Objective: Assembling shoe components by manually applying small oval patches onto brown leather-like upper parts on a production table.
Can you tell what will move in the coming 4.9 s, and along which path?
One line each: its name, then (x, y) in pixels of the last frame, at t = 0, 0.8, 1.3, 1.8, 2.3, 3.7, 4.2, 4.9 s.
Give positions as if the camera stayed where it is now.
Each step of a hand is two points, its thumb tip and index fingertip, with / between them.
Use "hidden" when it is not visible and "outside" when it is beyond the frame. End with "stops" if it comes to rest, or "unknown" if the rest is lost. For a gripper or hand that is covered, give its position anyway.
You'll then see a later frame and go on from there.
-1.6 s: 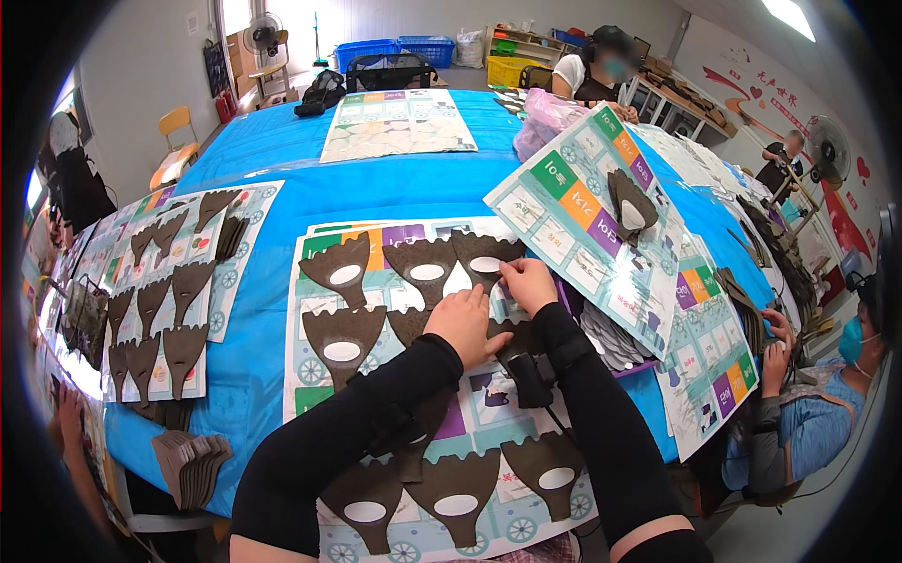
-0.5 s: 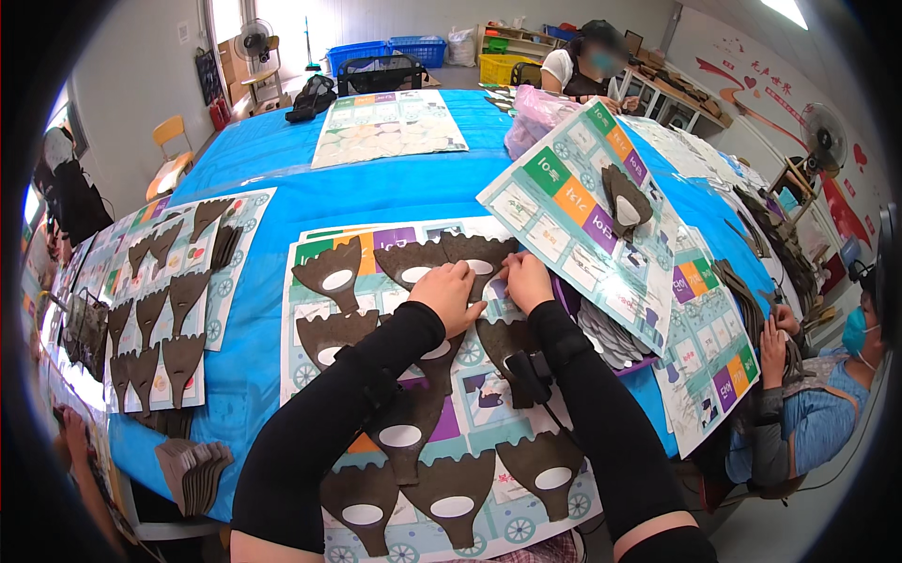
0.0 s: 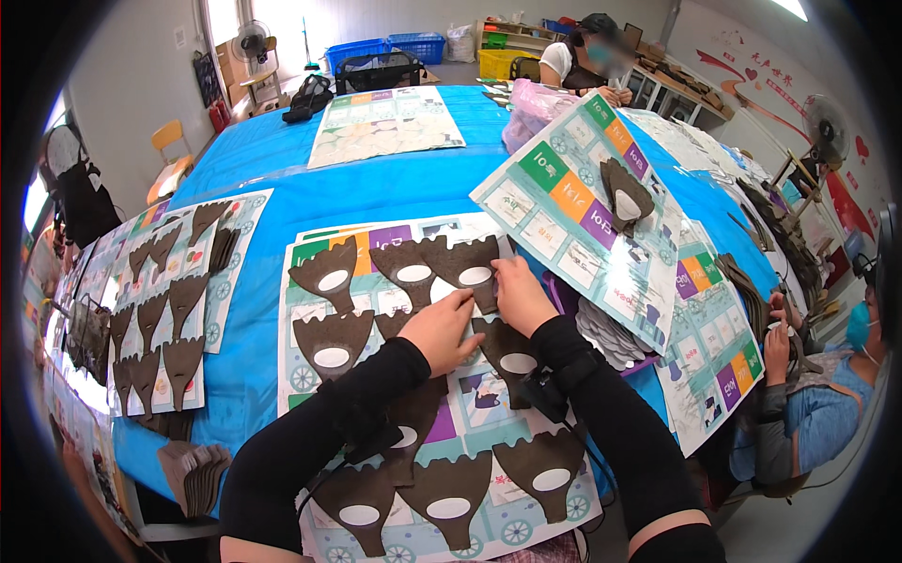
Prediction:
printed poster sheet: (451, 391) (451, 391) (451, 391) (451, 391) (451, 391) (409, 404) (418, 379) (449, 354)
brown scalloped shoe upper: (396, 327) (420, 336) (434, 314) (448, 352) (456, 334) (431, 340) stops
white oval patch: (474, 276) (464, 278) (465, 258) stops
stack of brown uppers: (194, 474) (194, 474) (194, 474) (194, 474) (194, 474) (194, 474) (201, 449) (470, 447)
left hand: (479, 336)/(469, 301) (400, 345)/(381, 310) (416, 332)/(399, 292) (433, 373)/(400, 312) (348, 395)/(323, 340) (313, 521)/(299, 499) (220, 482)/(178, 462) (438, 536)/(435, 493)
right hand: (502, 280)/(495, 264) (479, 298)/(465, 279) (464, 327)/(473, 302) (493, 349)/(476, 336) (480, 324)/(489, 300) (582, 493)/(593, 471) (592, 482)/(602, 461) outside/(454, 476)

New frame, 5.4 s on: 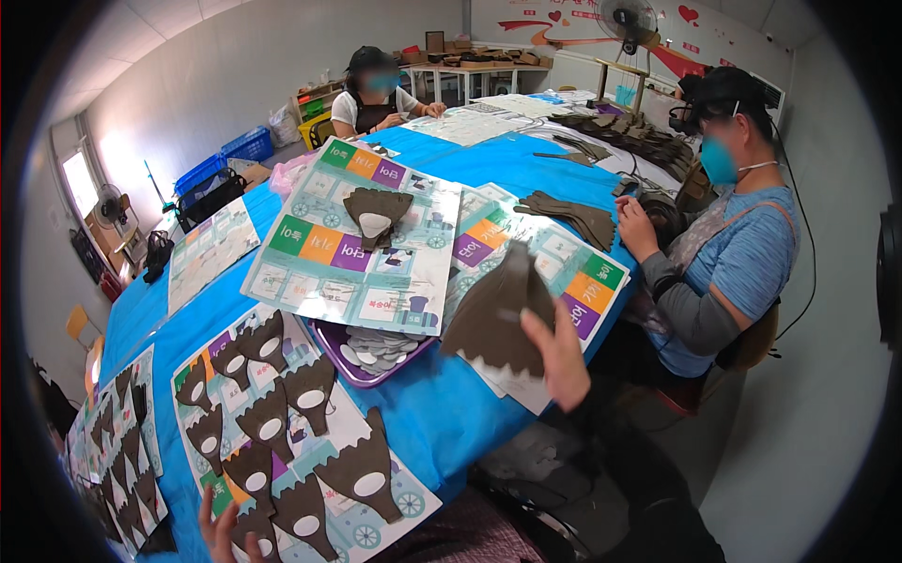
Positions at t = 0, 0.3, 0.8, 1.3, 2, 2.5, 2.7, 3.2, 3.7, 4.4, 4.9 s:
stack of brown uppers: (502, 317) (525, 185) (522, 224) stops
left hand: (249, 535)/(233, 507) (217, 545)/(199, 522) (224, 540)/(211, 520) outside/(241, 555) (248, 549)/(252, 547) (211, 514)/(222, 513) (231, 516)/(233, 508) (223, 517)/(210, 498) (224, 519)/(210, 504) (232, 529)/(219, 510) (288, 540)/(247, 517)
right hand: (530, 315)/(531, 295) (546, 184)/(558, 190) (489, 369)/(465, 365) (434, 451)/(425, 442) (432, 448)/(417, 442) (431, 445)/(418, 434) (418, 467)/(406, 445) (392, 478)/(381, 444) (407, 472)/(405, 442) (415, 458)/(410, 438) (420, 457)/(413, 445)

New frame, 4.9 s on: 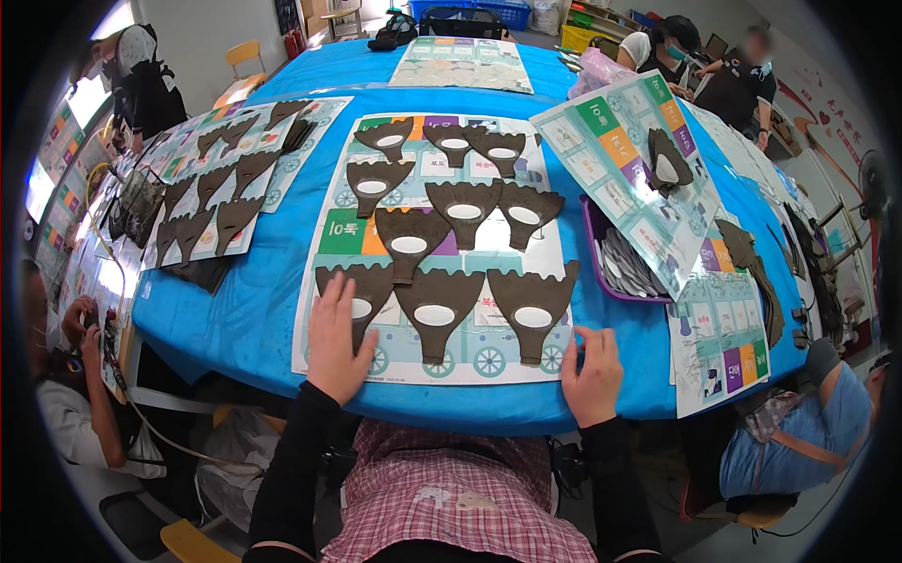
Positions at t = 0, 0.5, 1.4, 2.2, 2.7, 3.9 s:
left hand: (374, 334)/(354, 284) (436, 397)/(445, 362) (431, 397)/(438, 364) (435, 399)/(446, 370) (437, 373)/(436, 323) (451, 339)/(457, 319)
right hand: (573, 347)/(579, 332) (541, 384)/(541, 375) (536, 396)/(543, 393) (464, 373)/(458, 333) (453, 366)/(455, 327) (541, 272)/(538, 259)

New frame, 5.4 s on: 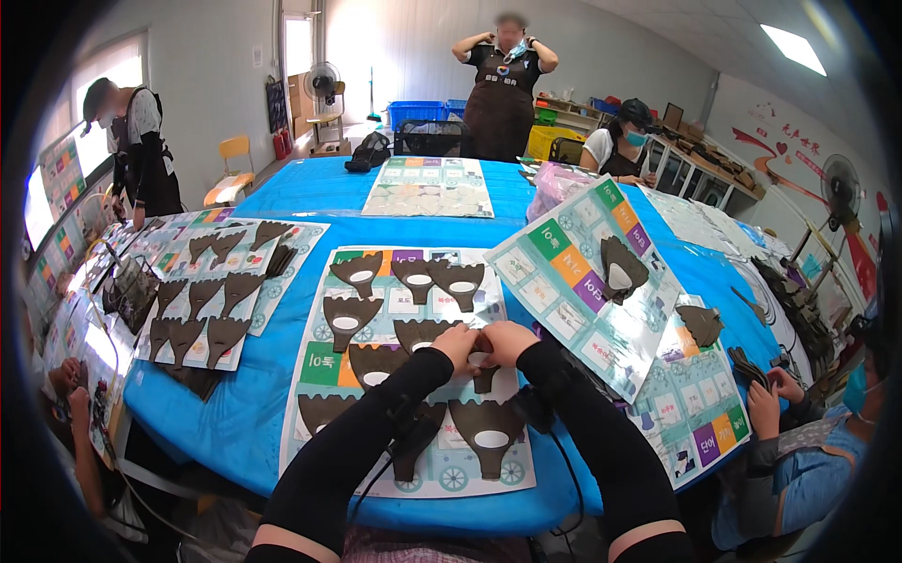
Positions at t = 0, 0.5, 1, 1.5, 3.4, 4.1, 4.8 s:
left hand: (476, 373)/(473, 341) (475, 373)/(474, 348) (478, 411)/(480, 373) (482, 420)/(483, 384) (492, 409)/(481, 370) (498, 398)/(496, 361) (483, 393)/(469, 366)
right hand: (486, 364)/(491, 350) (488, 361)/(493, 355) (491, 341)/(497, 338) (487, 346)/(492, 347) (478, 332)/(492, 335) outside (570, 455)/(559, 463)

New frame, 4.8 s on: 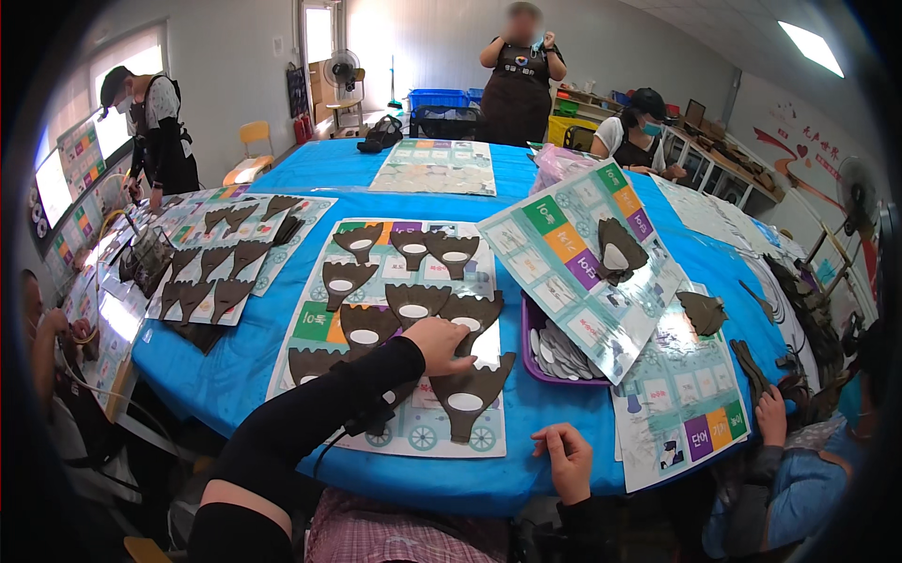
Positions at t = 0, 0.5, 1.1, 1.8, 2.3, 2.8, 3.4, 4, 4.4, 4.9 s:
stack of brown uppers: hidden hidden hidden hidden hidden hidden hidden (195, 359) (200, 366) (297, 390)
left hand: (469, 361)/(458, 335) (488, 362)/(492, 322) (490, 369)/(488, 325) (424, 474)/(448, 433) (277, 413)/(268, 384) (286, 402)/(289, 381) (291, 407)/(284, 377) (301, 427)/(302, 395) (209, 395)/(177, 376) (164, 372)/(161, 367)
right hand: (549, 431)/(538, 439) (544, 431)/(538, 438) (548, 423)/(543, 433) outside (522, 450)/(529, 430) (519, 425)/(530, 408) (498, 436)/(504, 404) (451, 437)/(452, 422) (454, 443)/(447, 436) (384, 496)/(384, 493)

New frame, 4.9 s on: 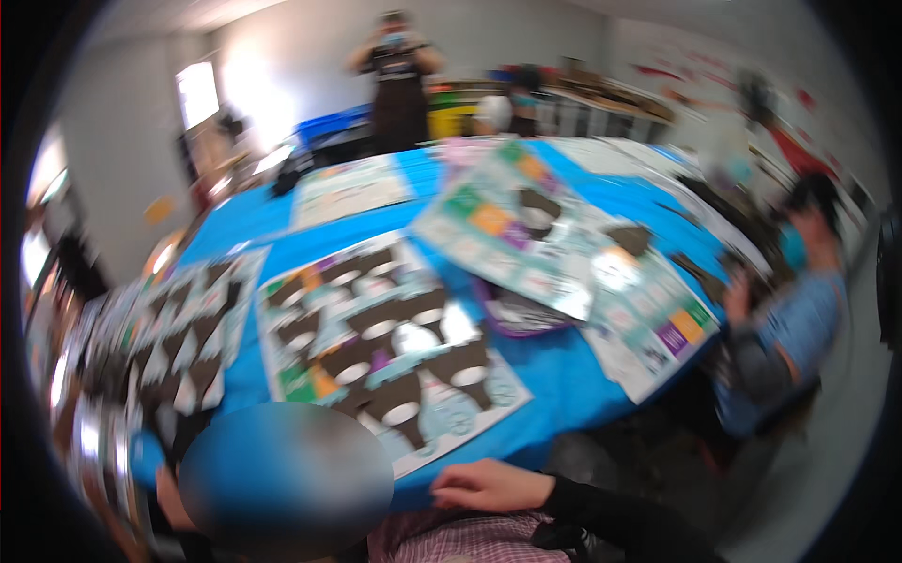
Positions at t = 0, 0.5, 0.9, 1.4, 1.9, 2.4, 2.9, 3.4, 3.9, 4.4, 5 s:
stack of brown uppers: (630, 239) (630, 239) (630, 239) (630, 239) (649, 236) (638, 234) (680, 224) stops
stack of brown uppers: (322, 430) (565, 342) (664, 238) (634, 252) (633, 250) (626, 246) (673, 232) stops
left hand: (176, 469)/(170, 466) (542, 453)/(567, 401) (477, 455)/(504, 418) (473, 437)/(488, 406) (464, 453)/(472, 420) (455, 453)/(453, 421) (461, 453)/(461, 426) (467, 452)/(471, 414) (475, 445)/(476, 409) (307, 462)/(288, 441) (314, 445)/(320, 434)
right hand: (442, 498)/(439, 496) (551, 405)/(567, 369) (680, 242)/(678, 239) (641, 267)/(657, 270) (628, 250)/(657, 262) (628, 237)/(648, 247) (672, 228)/(690, 238) (733, 223)/(738, 213) (609, 341)/(604, 323) (540, 402)/(537, 380) (539, 385)/(549, 374)

